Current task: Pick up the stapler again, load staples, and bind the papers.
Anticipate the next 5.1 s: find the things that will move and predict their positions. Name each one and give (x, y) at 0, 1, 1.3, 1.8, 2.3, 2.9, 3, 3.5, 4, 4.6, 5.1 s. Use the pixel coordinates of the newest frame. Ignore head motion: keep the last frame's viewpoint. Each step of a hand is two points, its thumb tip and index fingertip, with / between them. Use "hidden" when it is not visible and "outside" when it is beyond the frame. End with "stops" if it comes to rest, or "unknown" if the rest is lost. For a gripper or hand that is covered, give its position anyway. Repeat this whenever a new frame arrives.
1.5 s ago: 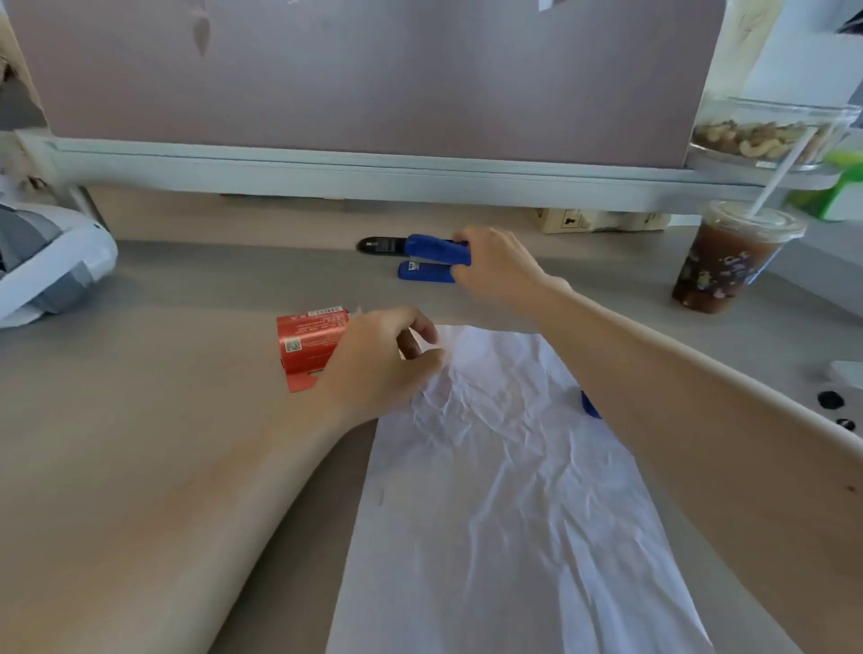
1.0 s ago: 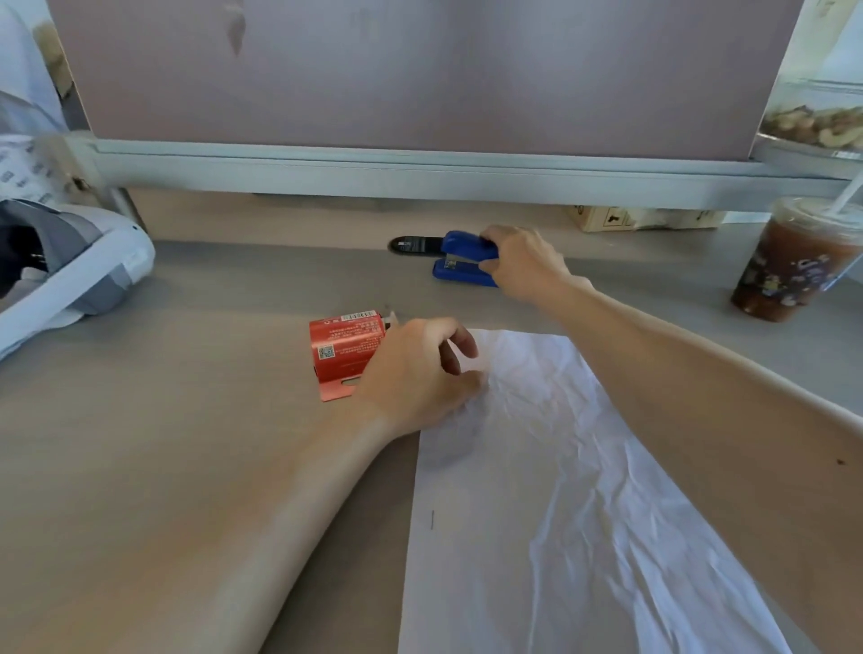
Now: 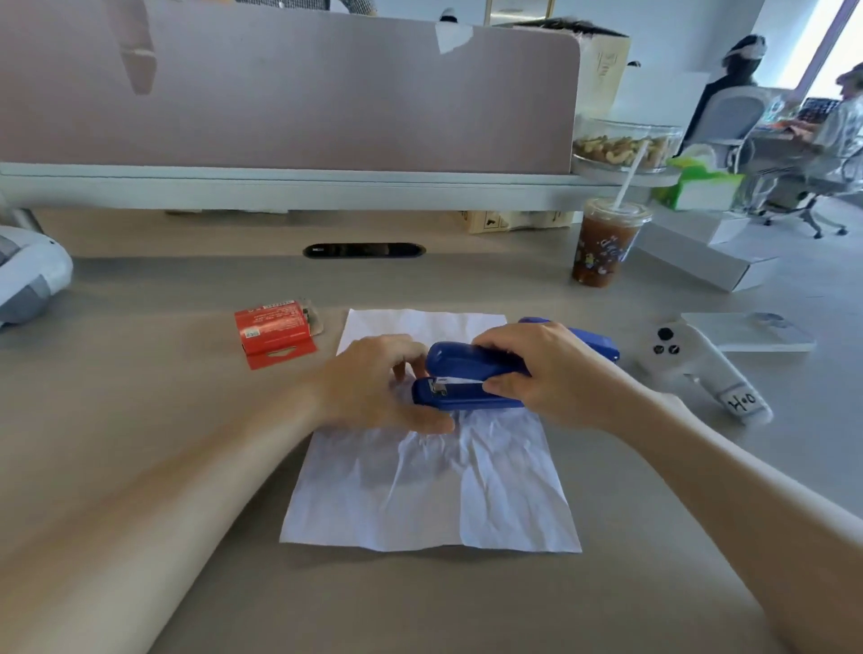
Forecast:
blue stapler: (479, 376) (490, 389) (508, 391) (513, 398) (475, 396) stops
red staple box: (275, 332) (275, 332) (275, 332) (275, 332) (275, 332) (294, 327) (301, 325) (326, 325) (329, 325) stops
left hand: (449, 414)/(444, 374) (460, 418)/(432, 396) (456, 421)/(434, 397) (456, 419)/(428, 396) (410, 368)/(397, 342) (315, 341)/(299, 293) (320, 338)/(307, 287) (352, 335)/(340, 278) (357, 334)/(348, 280) (359, 336)/(349, 278) (363, 347)/(351, 283)
right hand: (488, 377)/(479, 369) (481, 340)/(480, 330) (554, 337)/(560, 324) (583, 408)/(572, 383) (485, 347)/(485, 348) (359, 310)/(352, 315) (360, 310)/(349, 310) (362, 301)/(352, 306) (360, 297)/(351, 290) (354, 310)/(345, 297) (359, 320)/(357, 326)

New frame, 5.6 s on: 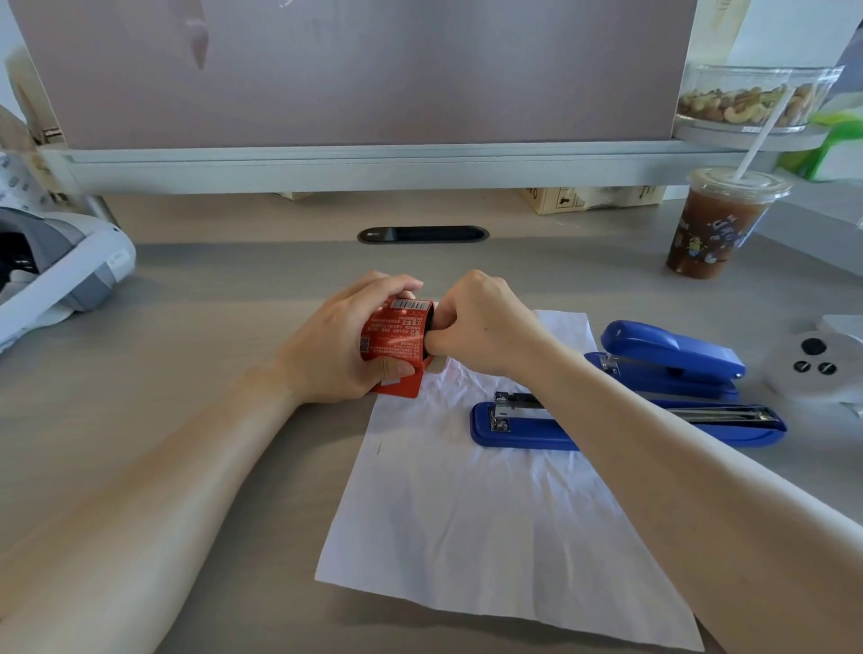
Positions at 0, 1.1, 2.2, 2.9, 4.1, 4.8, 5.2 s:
blue stapler: (546, 426) (546, 426) (546, 426) (546, 426) (566, 430) (563, 431) (557, 434)
red staple box: (396, 342) (378, 339) (378, 332) (363, 344) stops
strip of metal staples: hidden (418, 326) (415, 296) (466, 298) (552, 400) (542, 405) (523, 413)
left hand: (426, 365)/(419, 286) (408, 353)/(407, 284) (405, 339)/(401, 281) (445, 308)/(435, 271) (508, 436)/(503, 395) (509, 440)/(508, 405) (514, 444)/(507, 403)
right hand: (425, 338)/(433, 348) (425, 315)/(422, 319) (430, 288)/(435, 302) (483, 291)/(483, 299) (568, 398)/(560, 396) (561, 403)/(557, 408) (544, 419)/(515, 400)

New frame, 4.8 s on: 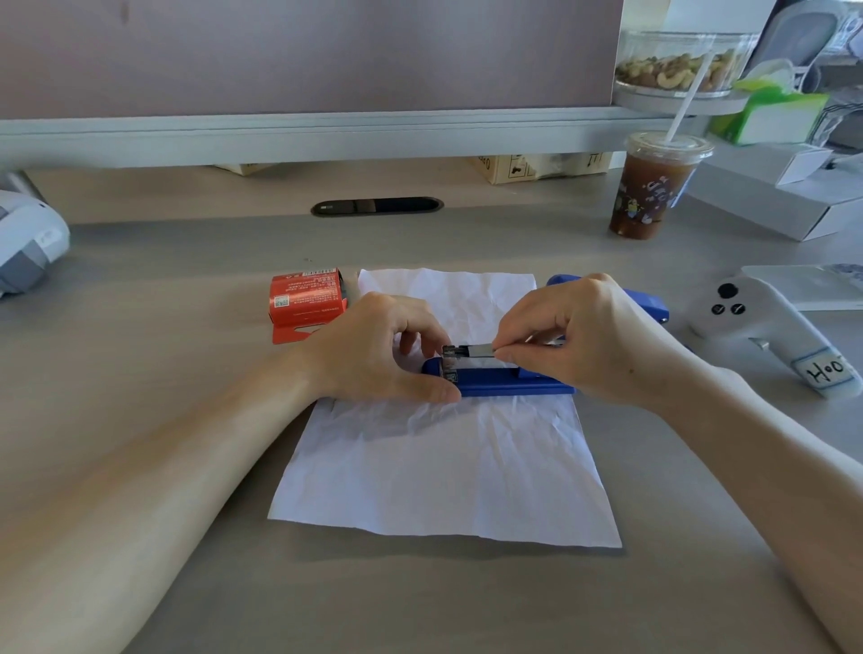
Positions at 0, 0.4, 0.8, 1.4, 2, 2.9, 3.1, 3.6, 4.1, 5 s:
blue stapler: (504, 376) (497, 377) (509, 372) (523, 371) (482, 358) (483, 365) (537, 361) (625, 343) (667, 358) (644, 354)
wrinkled white papers: (446, 409) (446, 409) (446, 409) (446, 409) (446, 409) (446, 409) (446, 409) (446, 409) (446, 409) (453, 377)
strip of metal staples: (481, 351) (466, 360) (464, 353) (464, 353) hidden hidden hidden hidden hidden hidden
left hand: (457, 390)/(457, 358) (460, 391)/(455, 356) (453, 390)/(441, 364) (447, 388)/(432, 368) (447, 388)/(438, 358) (442, 407)/(448, 353) (442, 402)/(456, 344) (451, 359)/(446, 326) (543, 355)/(566, 336) (536, 330)/(539, 333)
right hand: (504, 352)/(500, 356) (489, 368)/(462, 353) (525, 369)/(513, 328) (634, 380)/(622, 353) (462, 338)/(460, 327) (479, 355)/(463, 333) (537, 351)/(512, 332) (620, 336)/(596, 308) (642, 358)/(624, 330) (626, 356)/(608, 324)

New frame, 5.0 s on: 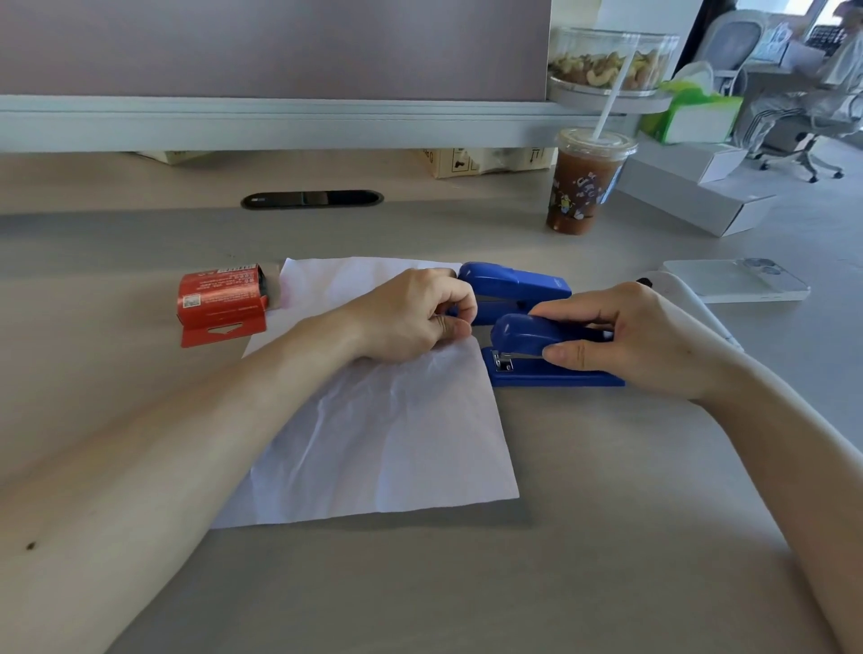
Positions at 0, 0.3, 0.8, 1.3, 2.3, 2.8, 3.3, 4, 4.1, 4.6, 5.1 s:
blue stapler: (545, 351) (531, 356) (519, 361) (499, 369) (495, 372) (496, 372) (479, 377) (504, 364) (510, 361) (534, 342) (538, 332)
wrinkled white papers: (371, 378) (372, 378) (368, 379) (362, 374) (362, 374) (362, 374) (362, 374) (362, 374) (362, 374) (362, 374) (353, 381)
left hand: (462, 326)/(462, 330) (466, 328)/(467, 331) (453, 313)/(444, 314) (441, 318)/(426, 315) (436, 316)/(422, 314) (437, 316)/(423, 315) (429, 316)/(413, 311) (427, 318)/(410, 314) (428, 317)/(408, 313) (413, 316)/(386, 263) (397, 314)/(353, 267)
right hand: (540, 352)/(518, 320) (526, 355)/(502, 323) (515, 287)/(490, 328) (475, 303)/(474, 334) (488, 316)/(492, 344) (486, 316)/(489, 347) (469, 335)/(469, 360) (496, 320)/(487, 339) (508, 311)/(511, 342) (524, 279)/(524, 310) (528, 277)/(527, 310)

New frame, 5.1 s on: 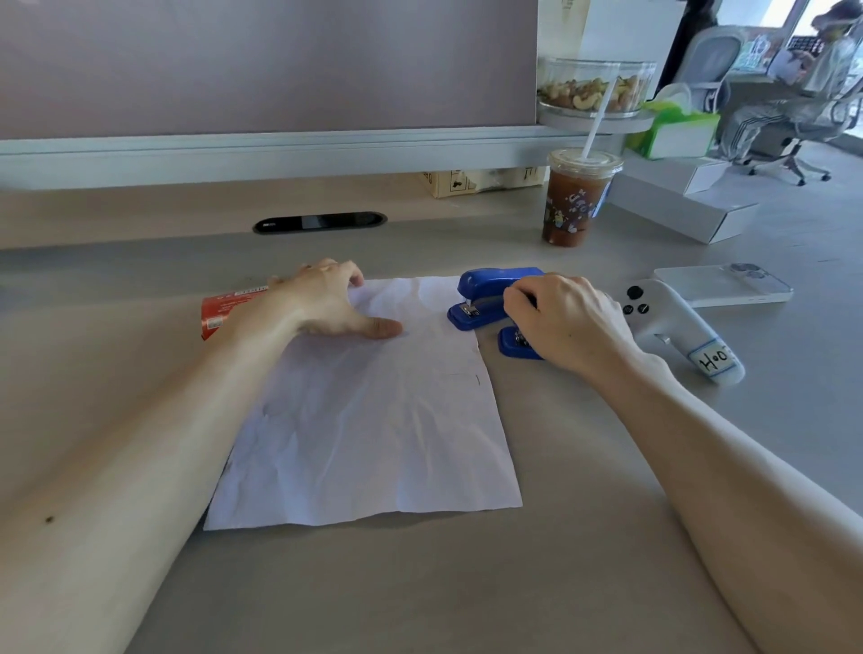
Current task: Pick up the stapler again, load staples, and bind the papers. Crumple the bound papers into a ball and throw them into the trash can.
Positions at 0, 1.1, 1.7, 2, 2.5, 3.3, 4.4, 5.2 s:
blue stapler: (539, 338) (609, 338) stops
wrinkled white papers: (369, 391) (335, 371) (346, 424) (386, 435) (402, 407) (401, 391) (388, 427) (422, 265)
left hand: (407, 327)/(363, 285) (321, 237)/(319, 245) (368, 285)/(353, 157) (444, 372)/(442, 323) (424, 315)/(408, 330) (410, 288)/(409, 320) (446, 309)/(434, 326) (373, 279)/(380, 270)
right hand: (527, 289)/(528, 320) (467, 280)/(478, 321) (444, 364)/(440, 385) (459, 363)/(498, 385) (499, 325)/(492, 335) (492, 319)/(476, 327) (453, 338)/(451, 348) (522, 282)/(500, 293)

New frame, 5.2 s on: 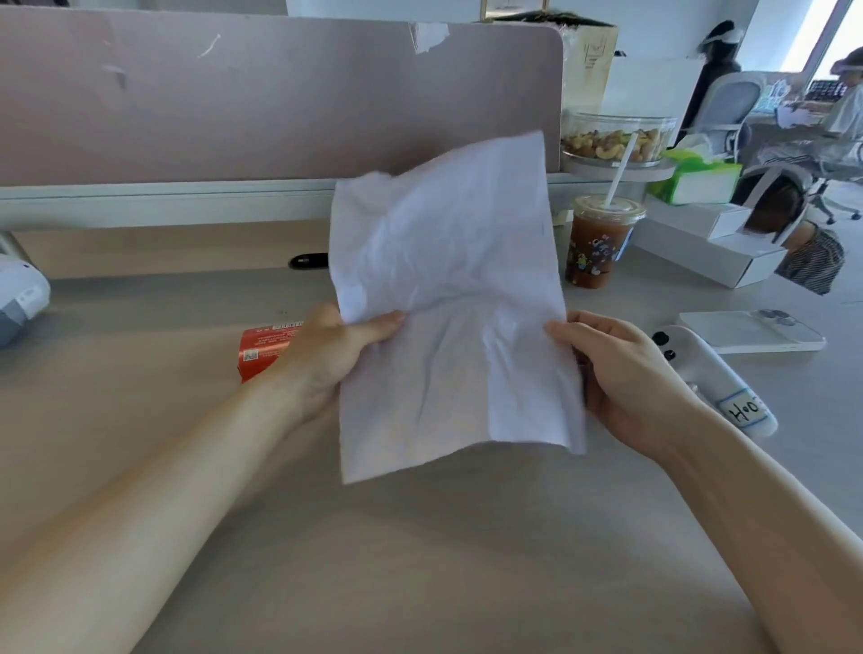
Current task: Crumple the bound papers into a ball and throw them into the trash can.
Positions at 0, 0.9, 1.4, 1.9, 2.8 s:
wrinkled white papers: (456, 313) (495, 390) (456, 367) (550, 328) outside
left hand: (405, 320)/(411, 311) (481, 373)/(443, 289) (494, 377)/(461, 271) (532, 314)/(547, 304) outside
right hand: (548, 327)/(527, 337) (585, 338)/(551, 301) (498, 387)/(443, 345) (571, 287)/(487, 301) outside

